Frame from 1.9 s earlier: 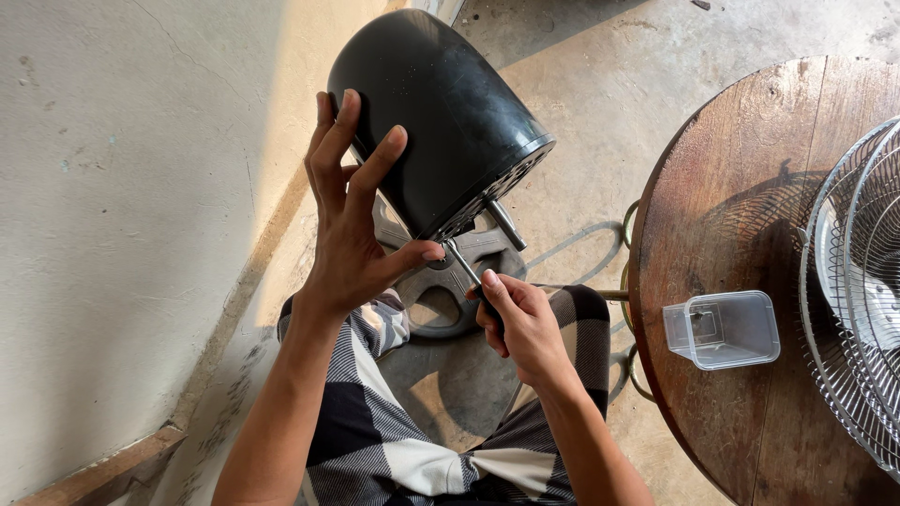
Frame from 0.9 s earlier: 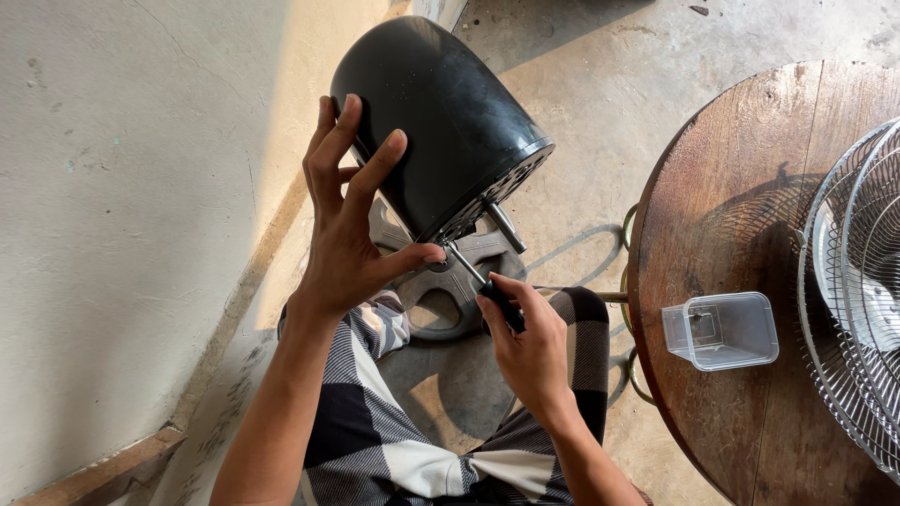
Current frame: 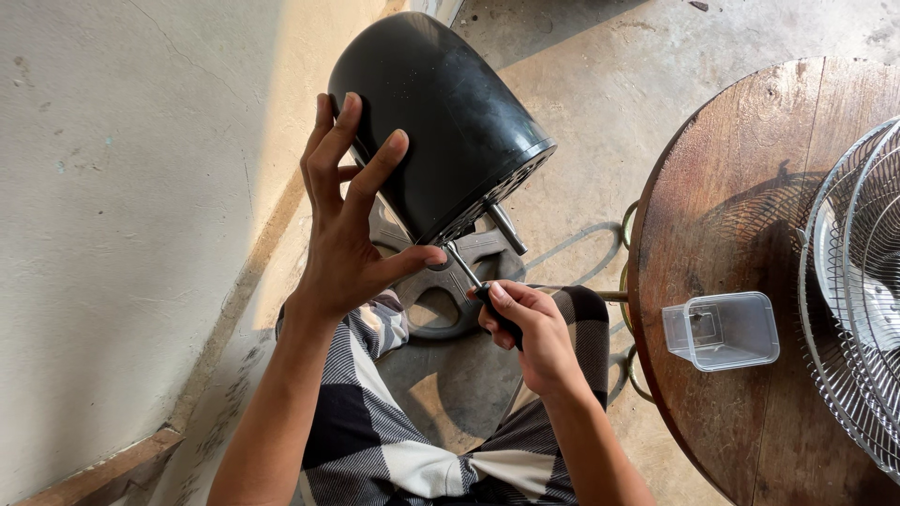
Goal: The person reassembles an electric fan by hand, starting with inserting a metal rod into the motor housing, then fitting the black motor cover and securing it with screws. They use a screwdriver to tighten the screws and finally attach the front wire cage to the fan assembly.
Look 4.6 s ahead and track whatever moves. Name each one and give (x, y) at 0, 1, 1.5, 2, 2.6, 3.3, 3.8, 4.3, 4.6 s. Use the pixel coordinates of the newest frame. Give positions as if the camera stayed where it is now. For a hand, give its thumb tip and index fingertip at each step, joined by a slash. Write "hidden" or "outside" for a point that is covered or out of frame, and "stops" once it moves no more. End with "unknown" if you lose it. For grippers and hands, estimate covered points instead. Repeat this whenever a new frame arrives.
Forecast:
black-handled screwdriver: (482, 291) (487, 285) (480, 287) (472, 292) (463, 295) (464, 302) (461, 304) (466, 309) (544, 278)
left hand: (449, 265)/(401, 154) (452, 263)/(402, 154) (448, 262)/(395, 153) (394, 267)/(336, 192) (451, 295)/(463, 287) (457, 297)/(455, 292) (455, 297)/(448, 297) (440, 286)/(436, 283) (421, 250)/(395, 236)
right hand: (496, 284)/(471, 295) (483, 297)/(495, 278) (482, 296)/(479, 297) (478, 296)/(472, 295) (468, 309)/(465, 298) (469, 307)/(458, 305) (470, 304)/(456, 307) (474, 318)/(466, 310) (542, 291)/(539, 275)

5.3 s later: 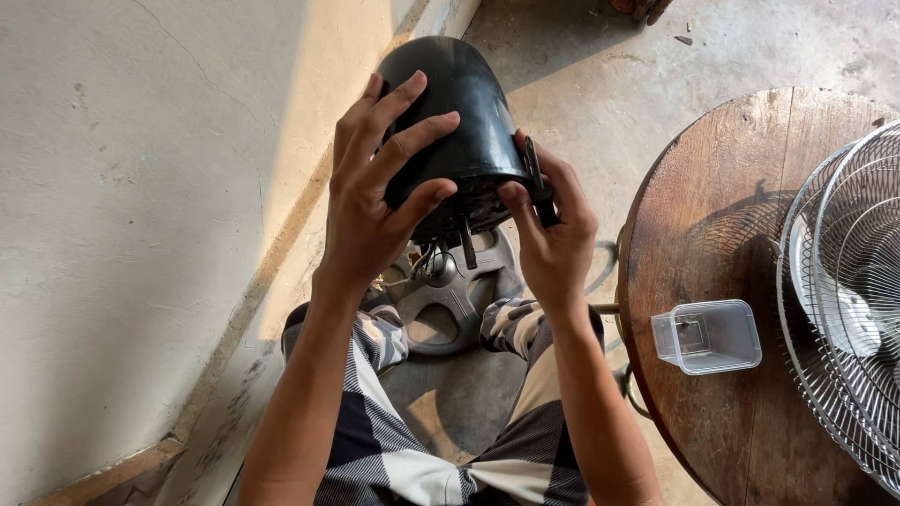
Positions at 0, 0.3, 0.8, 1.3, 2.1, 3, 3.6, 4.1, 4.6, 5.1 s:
black-handled screwdriver: (539, 188) (539, 184) (541, 190) (541, 204) (657, 385) (713, 406) (703, 403) (708, 399) stops
black fan motor housing on stand: (447, 138) (450, 140) (447, 137) (448, 141) (483, 147) stops
left hand: (462, 193)/(450, 128) (460, 169)/(453, 117) (425, 198)/(437, 119) (420, 208)/(389, 139) (574, 383)/(576, 363) (668, 403)/(683, 387) (656, 390)/(675, 384) (669, 392)/(678, 381) (665, 396)/(676, 379) (689, 418)/(699, 399)
right hand: (505, 182)/(523, 140) (502, 181)/(521, 145) (508, 188)/(518, 146) (512, 203)/(526, 159) (646, 397)/(668, 368) (706, 414)/(711, 390) (702, 413)/(701, 386) (701, 407)/(711, 383) (699, 411)/(712, 389) (725, 448)/(753, 430)

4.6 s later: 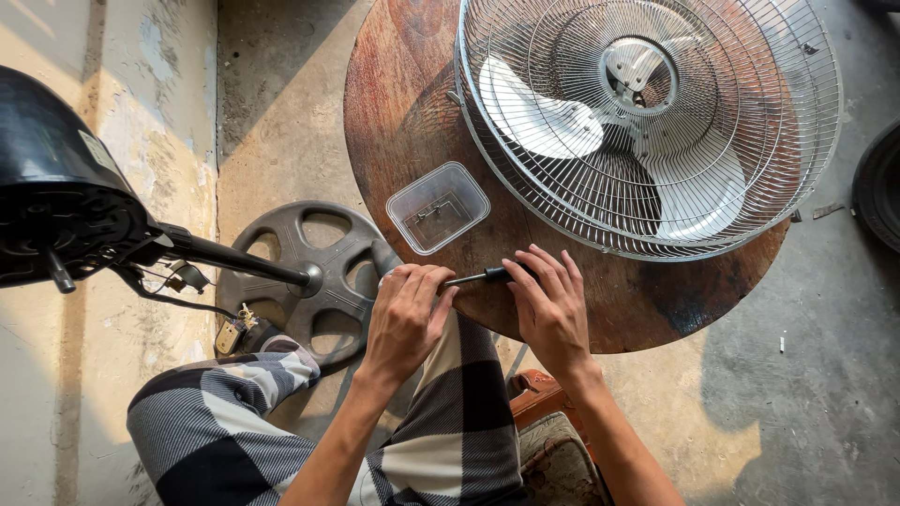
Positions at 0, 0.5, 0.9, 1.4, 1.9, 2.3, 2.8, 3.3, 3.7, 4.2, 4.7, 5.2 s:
rear wire fan grille with open center ring: (643, 82) (643, 82) (643, 82) (643, 82) (615, 94) (606, 85) outside (326, 76) (113, 164) (55, 221) (92, 216) (145, 225)
left hand: (454, 292)/(449, 274) (467, 301)/(459, 281) (480, 278)/(470, 250) (496, 154)/(450, 118) (486, 134)/(455, 127) (455, 125)/(446, 108) (325, 161)/(305, 113) (73, 348)/(22, 311) outside outside outside outside
right hand: (513, 285)/(506, 260) (541, 305)/(548, 276) (627, 314)/(640, 291) (708, 241)/(737, 229) (705, 228)/(716, 214) (705, 216)/(720, 199) (704, 209)/(704, 193) (605, 183)/(584, 178) (473, 105)/(477, 80) (365, 98)/(369, 85) (355, 107)/(350, 112) (366, 131)/(361, 135)

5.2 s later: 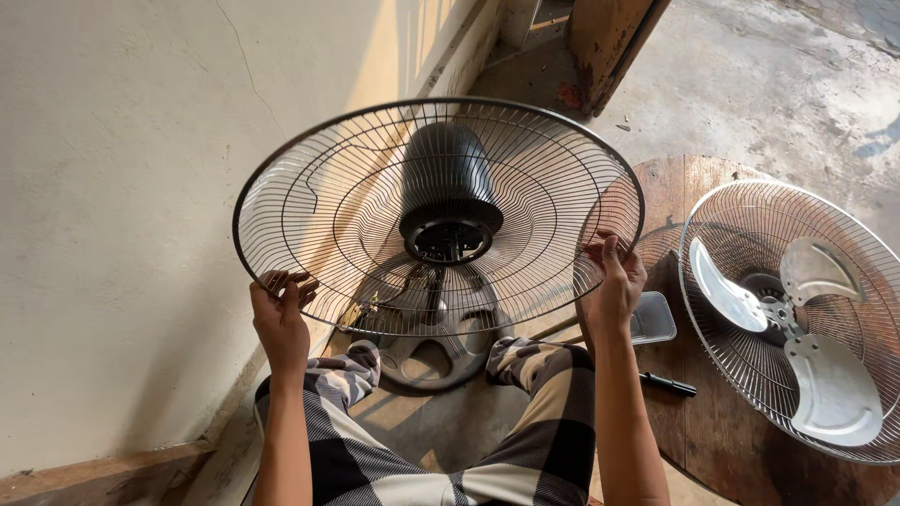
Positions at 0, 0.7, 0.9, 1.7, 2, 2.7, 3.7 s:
rear wire fan grille with open center ring: (444, 228) (439, 247) (435, 249) (428, 256) stops
left hand: (289, 283)/(286, 274) (278, 288)/(266, 270) (270, 281)/(248, 262) (368, 312)/(344, 291) (393, 314)/(377, 286) (521, 342)/(520, 316) (619, 362)/(627, 302)
right hand: (614, 239)/(601, 238) (598, 249)/(591, 246) (598, 245)/(592, 244) (572, 273)/(590, 241) (566, 288)/(580, 257) (618, 361)/(624, 343) (640, 338)/(637, 330)

